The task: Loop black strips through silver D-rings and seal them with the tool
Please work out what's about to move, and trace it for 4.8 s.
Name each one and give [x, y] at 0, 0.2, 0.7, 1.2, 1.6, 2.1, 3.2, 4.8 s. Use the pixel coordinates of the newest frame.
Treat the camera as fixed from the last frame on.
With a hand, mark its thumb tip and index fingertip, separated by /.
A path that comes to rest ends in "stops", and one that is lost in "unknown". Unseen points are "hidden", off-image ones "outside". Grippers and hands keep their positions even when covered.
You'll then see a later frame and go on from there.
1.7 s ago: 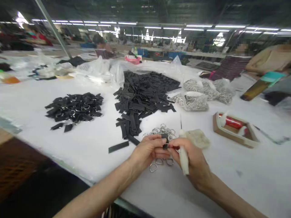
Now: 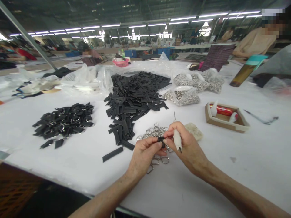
white needle-tipped sealing tool: [177, 139] [178, 141] [179, 141] [178, 142] [177, 142] [176, 142] hidden [221, 112]
left hand: [164, 143]/[165, 146] [165, 144]/[167, 147] [166, 148]/[170, 148] [166, 145]/[170, 144] [166, 144]/[167, 146] [166, 143]/[166, 145] [162, 142]/[161, 144] [165, 144]/[166, 147]

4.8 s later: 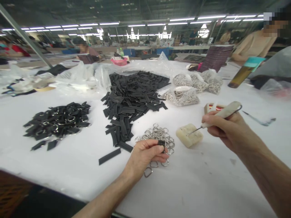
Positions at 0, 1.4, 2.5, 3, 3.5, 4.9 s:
white needle-tipped sealing tool: [222, 114] [196, 125] [199, 147] [193, 154] [188, 160] [150, 183]
black strip looped through a D-ring: [161, 144] [165, 149] [158, 147] [144, 142] [44, 138] hidden
black strip: [110, 156] [110, 156] [110, 156] [110, 156] [110, 156] [133, 139]
left hand: [164, 146]/[165, 149] [168, 153]/[172, 156] [161, 147]/[160, 152] [149, 143]/[145, 143] [68, 137]/[64, 130] [133, 143]/[134, 137]
right hand: [200, 118]/[207, 125] [176, 131]/[178, 138] [178, 140]/[175, 135] unknown

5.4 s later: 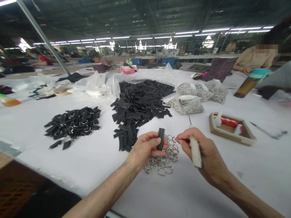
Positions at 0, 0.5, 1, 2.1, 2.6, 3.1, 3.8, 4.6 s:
white needle-tipped sealing tool: [196, 151] [189, 146] [178, 142] [169, 154] [179, 140] [172, 141] [164, 154] [177, 140]
black strip: [161, 139] [162, 142] [158, 147] [161, 147] [159, 146] [162, 150] [154, 142] [160, 138]
silver D-ring: [175, 139] [171, 137] [164, 133] hidden [159, 142] [164, 143] [153, 139] [159, 132]
left hand: [163, 139]/[164, 138] [162, 141]/[164, 136] [166, 144]/[168, 139] [165, 155]/[170, 140] [168, 151]/[168, 135] [167, 148]/[170, 146] [154, 136]/[157, 137] [166, 143]/[169, 139]
right hand: [182, 143]/[180, 140] [178, 139]/[176, 138] [168, 136]/[167, 134] [165, 148]/[163, 152] [167, 140]/[171, 135] [167, 144]/[168, 139] [160, 152]/[156, 154] [167, 141]/[170, 135]

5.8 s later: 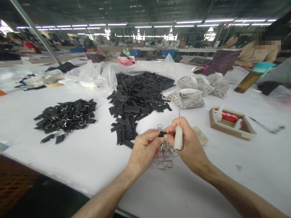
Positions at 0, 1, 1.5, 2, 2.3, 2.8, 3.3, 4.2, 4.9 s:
white needle-tipped sealing tool: [179, 137] [175, 136] [216, 119] [236, 122] [232, 119] [215, 123] [239, 121] [214, 130] [211, 121]
black strip: [161, 134] [161, 135] [161, 135] [163, 137] [165, 135] [167, 139] [170, 143] [175, 147] [173, 149]
left hand: [165, 138]/[168, 141] [167, 138]/[169, 140] [166, 137]/[167, 142] [167, 137]/[167, 143] [170, 138]/[169, 142] [172, 140]/[173, 144] [173, 143]/[175, 150] [178, 152]/[181, 157] [175, 152]/[177, 161]
right hand: [169, 137]/[172, 132] [166, 138]/[169, 133] [198, 118]/[196, 123] [206, 124]/[210, 126] [207, 123]/[212, 128] [202, 130]/[205, 133] [207, 126]/[213, 132] [187, 136]/[192, 140] [188, 126]/[190, 131]

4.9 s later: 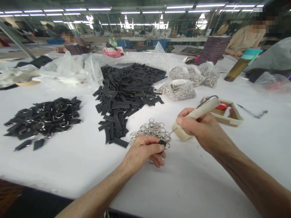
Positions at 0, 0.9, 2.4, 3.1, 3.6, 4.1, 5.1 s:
white needle-tipped sealing tool: [199, 111] [213, 133] [163, 162] [164, 163] [165, 160] [176, 141] [177, 138]
black strip: [162, 144] [156, 137] hidden hidden hidden hidden hidden
black strip: [121, 142] [121, 142] [121, 142] [122, 147] [122, 146] [140, 146] [157, 148]
silver D-ring: hidden hidden hidden hidden hidden [161, 142] [160, 134]
left hand: [165, 147]/[167, 155] [160, 137]/[160, 142] [139, 151]/[144, 152] [119, 147]/[126, 145] [111, 155]/[120, 151] [141, 141]/[146, 149] [158, 149]/[161, 145]
right hand: [176, 119]/[179, 124] [183, 130]/[181, 120] [167, 161]/[162, 164] [160, 162]/[161, 166] [164, 159]/[162, 160] [163, 143]/[164, 138] [166, 136]/[166, 132]

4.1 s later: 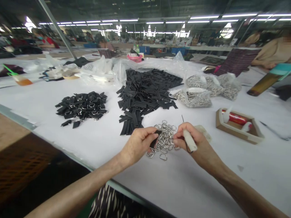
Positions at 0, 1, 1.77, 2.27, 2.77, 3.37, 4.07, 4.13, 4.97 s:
white needle-tipped sealing tool: [189, 140] [190, 138] [186, 143] [177, 149] [177, 152] [185, 140] stops
black strip: [155, 139] [169, 144] [168, 146] [162, 136] [163, 134] [166, 133] [167, 133] [166, 133] [168, 135]
silver D-ring: [175, 139] [174, 132] [171, 136] [163, 134] [164, 136] hidden hidden hidden hidden
left hand: [157, 135]/[160, 142] [171, 145]/[173, 142] [170, 145]/[173, 132] [165, 135]/[164, 133] [165, 137]/[165, 132] [167, 132]/[169, 138] [171, 137]/[170, 140] [171, 137]/[169, 140] [173, 139]/[176, 138]
right hand: [176, 140]/[178, 136] [179, 135]/[180, 131] [178, 137]/[175, 136] [171, 144]/[166, 146] [170, 145]/[166, 149] [172, 136]/[176, 132] [173, 137]/[176, 132] stops

